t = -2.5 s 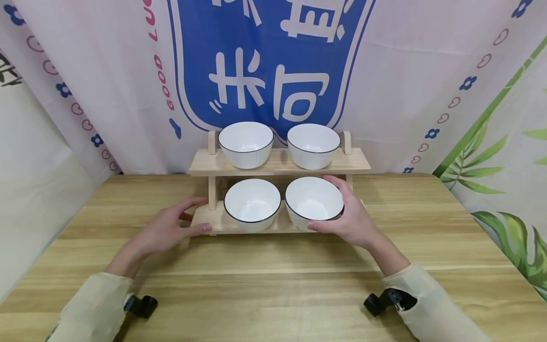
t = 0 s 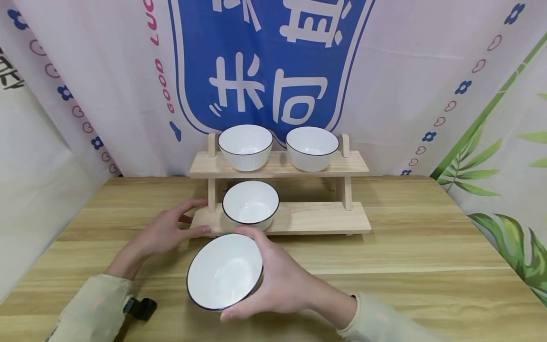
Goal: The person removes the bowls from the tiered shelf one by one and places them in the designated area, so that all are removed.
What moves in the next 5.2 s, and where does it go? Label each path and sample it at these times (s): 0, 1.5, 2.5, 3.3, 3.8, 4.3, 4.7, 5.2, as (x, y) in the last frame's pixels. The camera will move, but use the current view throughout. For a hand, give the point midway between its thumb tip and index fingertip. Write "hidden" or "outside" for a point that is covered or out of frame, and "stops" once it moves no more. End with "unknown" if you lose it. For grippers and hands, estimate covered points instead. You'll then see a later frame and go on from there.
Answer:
white bowl with dark rim: (225, 272) (200, 276) (209, 277) stops
right hand: (222, 267) (198, 271) (208, 273) (211, 272) (207, 267) (209, 253) (214, 239) (244, 204)

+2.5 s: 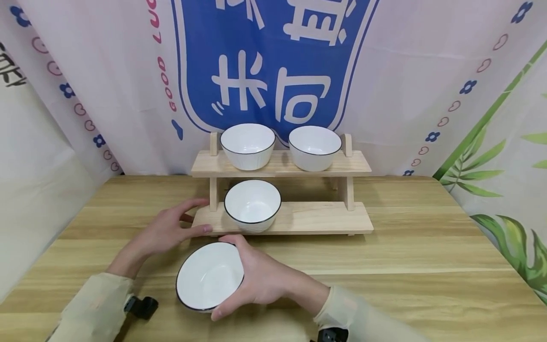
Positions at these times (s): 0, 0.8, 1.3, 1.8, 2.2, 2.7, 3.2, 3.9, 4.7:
right hand: (210, 272) (212, 271) (209, 266) (211, 252) (217, 238) (246, 204) (258, 194) (256, 200) (250, 199)

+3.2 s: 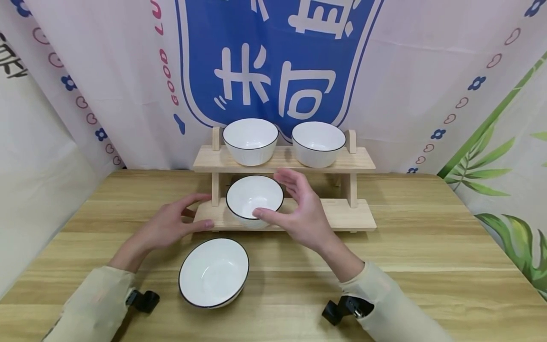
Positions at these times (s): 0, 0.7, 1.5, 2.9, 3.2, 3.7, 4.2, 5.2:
white bowl with dark rim: (255, 200) (254, 200) (254, 200) (270, 211) (276, 221) (284, 244) (283, 260) (282, 266)
right hand: (260, 190) (258, 197) (252, 196) (266, 208) (272, 219) (281, 240) (280, 256) (279, 264)

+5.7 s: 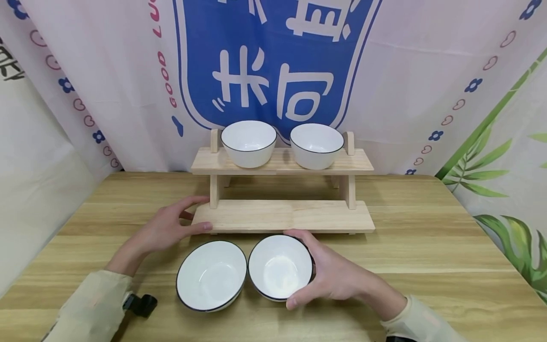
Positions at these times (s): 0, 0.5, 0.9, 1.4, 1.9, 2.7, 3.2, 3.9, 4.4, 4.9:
white bowl with dark rim: (316, 145) (316, 145) (316, 145) (316, 145) (316, 145) (316, 145) (317, 146) (316, 146) (318, 150) (328, 155)
right hand: (277, 265) (283, 250) (291, 230) (312, 198) (326, 167) (319, 148) (309, 143) (310, 138) (311, 142) (323, 145)

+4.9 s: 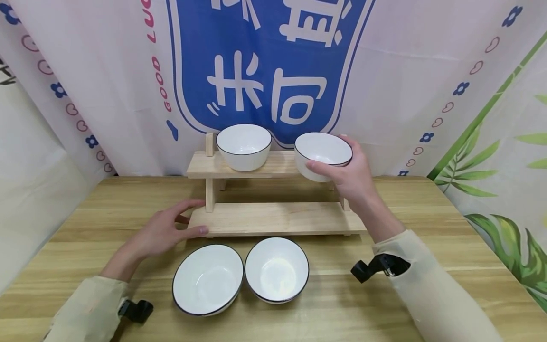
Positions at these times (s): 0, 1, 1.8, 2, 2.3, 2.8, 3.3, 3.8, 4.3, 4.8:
white bowl with dark rim: (322, 157) (338, 184) (352, 230) (351, 242) (346, 258) (343, 266) (344, 268) (346, 268) (342, 269) (339, 269)
right hand: (317, 148) (332, 177) (346, 229) (346, 239) (342, 253) (338, 262) (339, 264) (342, 265) (337, 267) (335, 264)

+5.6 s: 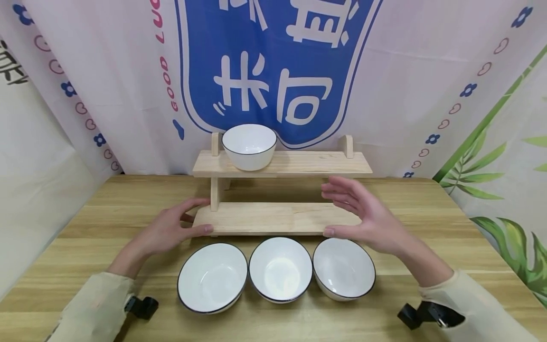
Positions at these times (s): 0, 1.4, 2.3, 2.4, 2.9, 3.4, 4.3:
white bowl with dark rim: (250, 147) (250, 147) (248, 147) (248, 146) (249, 147) (260, 148) (315, 169)
right hand: (318, 203) (268, 150) (249, 139) (247, 139) (247, 141) (258, 140) (311, 164)

